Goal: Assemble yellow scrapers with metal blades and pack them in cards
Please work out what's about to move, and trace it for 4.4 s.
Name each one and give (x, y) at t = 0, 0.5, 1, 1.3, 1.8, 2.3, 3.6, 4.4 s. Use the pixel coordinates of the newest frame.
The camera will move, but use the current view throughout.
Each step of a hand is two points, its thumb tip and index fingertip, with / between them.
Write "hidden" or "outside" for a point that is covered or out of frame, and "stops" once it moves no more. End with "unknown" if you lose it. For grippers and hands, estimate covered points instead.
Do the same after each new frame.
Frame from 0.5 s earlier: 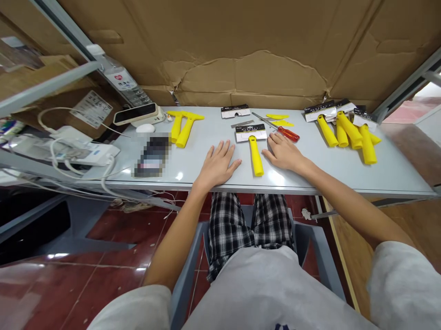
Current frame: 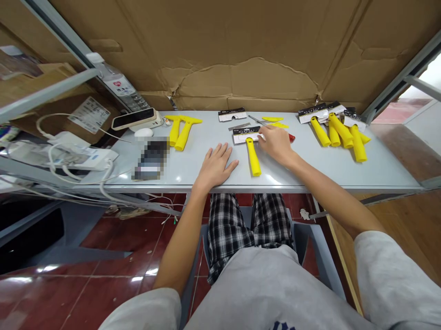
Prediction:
yellow scraper packed in card: (252, 153) (256, 159) (308, 128) (321, 129) stops
yellow T-shaped scraper handle: (184, 133) (184, 133) (184, 133) (184, 133) (184, 133) (184, 133) (216, 142) (233, 140)
red-handled screwdriver: (265, 126) (265, 126) (265, 126) (265, 126) (265, 126) (266, 125) (279, 121) (289, 120)
left hand: (237, 161)/(232, 149) (237, 162)/(232, 150) (236, 162)/(232, 150) (236, 161)/(232, 151) (236, 162)/(232, 150) (208, 135)/(205, 128) (228, 130)/(222, 118) (244, 131)/(237, 126)
right hand: (261, 135)/(260, 135) (249, 144)/(249, 142) (300, 113)/(305, 105) (321, 117)/(327, 112) (289, 117)/(292, 114) (268, 133)/(271, 129) (278, 129)/(278, 127) (289, 124)/(288, 122)

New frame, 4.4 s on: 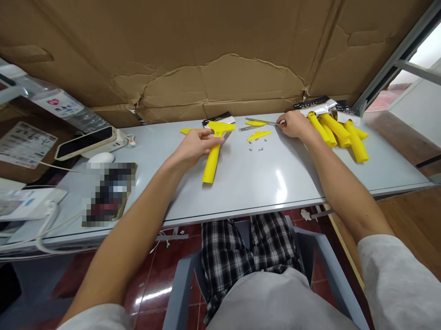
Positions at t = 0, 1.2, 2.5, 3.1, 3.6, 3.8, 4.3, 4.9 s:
yellow T-shaped scraper handle: (213, 156) (220, 158) (206, 155) (221, 160) (223, 164) (224, 163) (221, 162) (219, 164)
metal scraper blade: (227, 136) hidden hidden (244, 140) (244, 138) (244, 138) (238, 134) (238, 136)
red-handled screwdriver: (277, 123) (265, 128) (290, 137) stops
left hand: (226, 142)/(217, 136) (223, 131)/(220, 132) (206, 129)/(207, 129) (235, 140)/(229, 134) (238, 145)/(226, 129) (237, 144)/(227, 125) (230, 138)/(229, 140) (225, 135)/(227, 133)
right hand: (278, 126)/(277, 124) (264, 128)/(264, 126) (232, 165)/(229, 169) (246, 130)/(252, 128) (246, 131)/(250, 129) (246, 131)/(250, 123) (244, 135)/(253, 131) (243, 135)/(248, 139)

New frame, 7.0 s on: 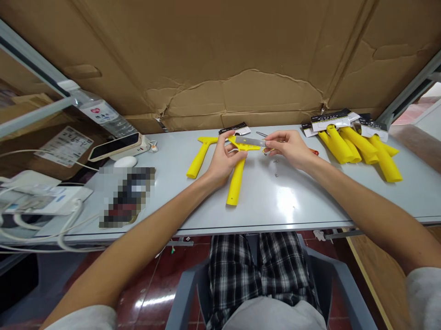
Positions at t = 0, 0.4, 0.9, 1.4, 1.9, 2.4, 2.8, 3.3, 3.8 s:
yellow T-shaped scraper handle: (237, 175) (242, 177) (243, 179) (244, 180) (247, 183) (247, 183) (246, 183) (245, 187) (247, 187)
metal scraper blade: (250, 141) (250, 139) (249, 142) (250, 141) (248, 146) (249, 147) (250, 149) (246, 150) (245, 149)
left hand: (248, 153)/(238, 133) (254, 155)/(236, 131) (256, 156)/(239, 137) (256, 155)/(238, 136) (245, 143)/(239, 144) (241, 147)/(232, 140) (240, 147)/(230, 141) (246, 151)/(239, 143) (246, 151)/(234, 137)
right hand: (261, 144)/(265, 142) (262, 143)/(264, 142) (260, 145)/(262, 145) (263, 145)/(264, 146) (261, 149)/(263, 148) (255, 151)/(259, 157) (257, 154)/(257, 159) (257, 154)/(258, 160) (257, 151)/(255, 164)

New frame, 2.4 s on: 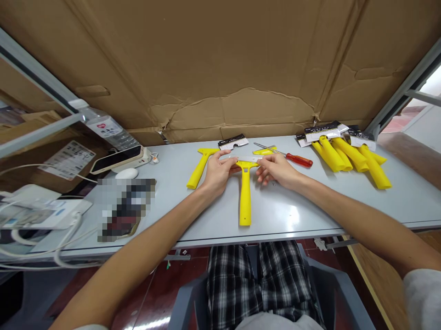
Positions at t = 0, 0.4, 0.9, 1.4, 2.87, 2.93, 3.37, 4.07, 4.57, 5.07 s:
left hand: (239, 158)/(230, 152) (239, 158)/(229, 152) (244, 162)/(237, 154) (244, 162)/(233, 148) (248, 161)/(249, 164) (247, 161)/(248, 165) (246, 163)/(246, 165) stops

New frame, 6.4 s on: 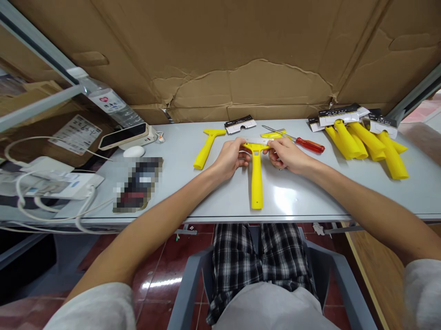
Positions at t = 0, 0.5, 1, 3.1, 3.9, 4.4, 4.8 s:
yellow T-shaped scraper handle: (257, 176) (257, 176) (275, 145) (273, 155) (273, 163) (273, 166) (270, 168)
metal scraper blade: (256, 140) (257, 140) (281, 110) (273, 117) (268, 125) (266, 128) (263, 130)
yellow plastic clamp plate: (274, 136) (274, 136) (274, 136) hidden (249, 130) (227, 117) (238, 114)
right hand: (267, 142)/(266, 151) (268, 142)/(266, 151) (290, 117)/(291, 125) (286, 121)/(285, 128) (281, 128)/(283, 134) (279, 131)/(281, 140) (277, 132)/(280, 141)

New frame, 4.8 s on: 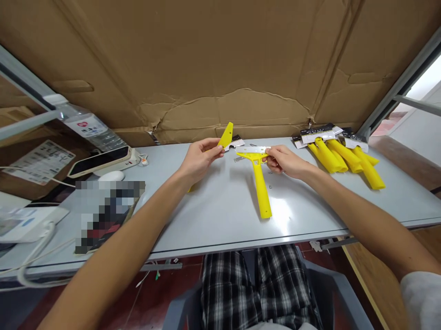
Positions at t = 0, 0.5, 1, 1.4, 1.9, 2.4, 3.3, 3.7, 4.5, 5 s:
yellow plastic clamp plate: (226, 137) (228, 131) (232, 136) (237, 140) (241, 144) (245, 148) (248, 151) (250, 154) stops
left hand: (227, 148)/(225, 142) (224, 138)/(220, 140) (221, 138)/(219, 142) (226, 140)/(224, 146) (229, 144)/(230, 148) (235, 146)/(235, 152) (235, 148)/(235, 150) (238, 152)/(236, 150) (240, 158)/(239, 147) (238, 157)/(240, 153)

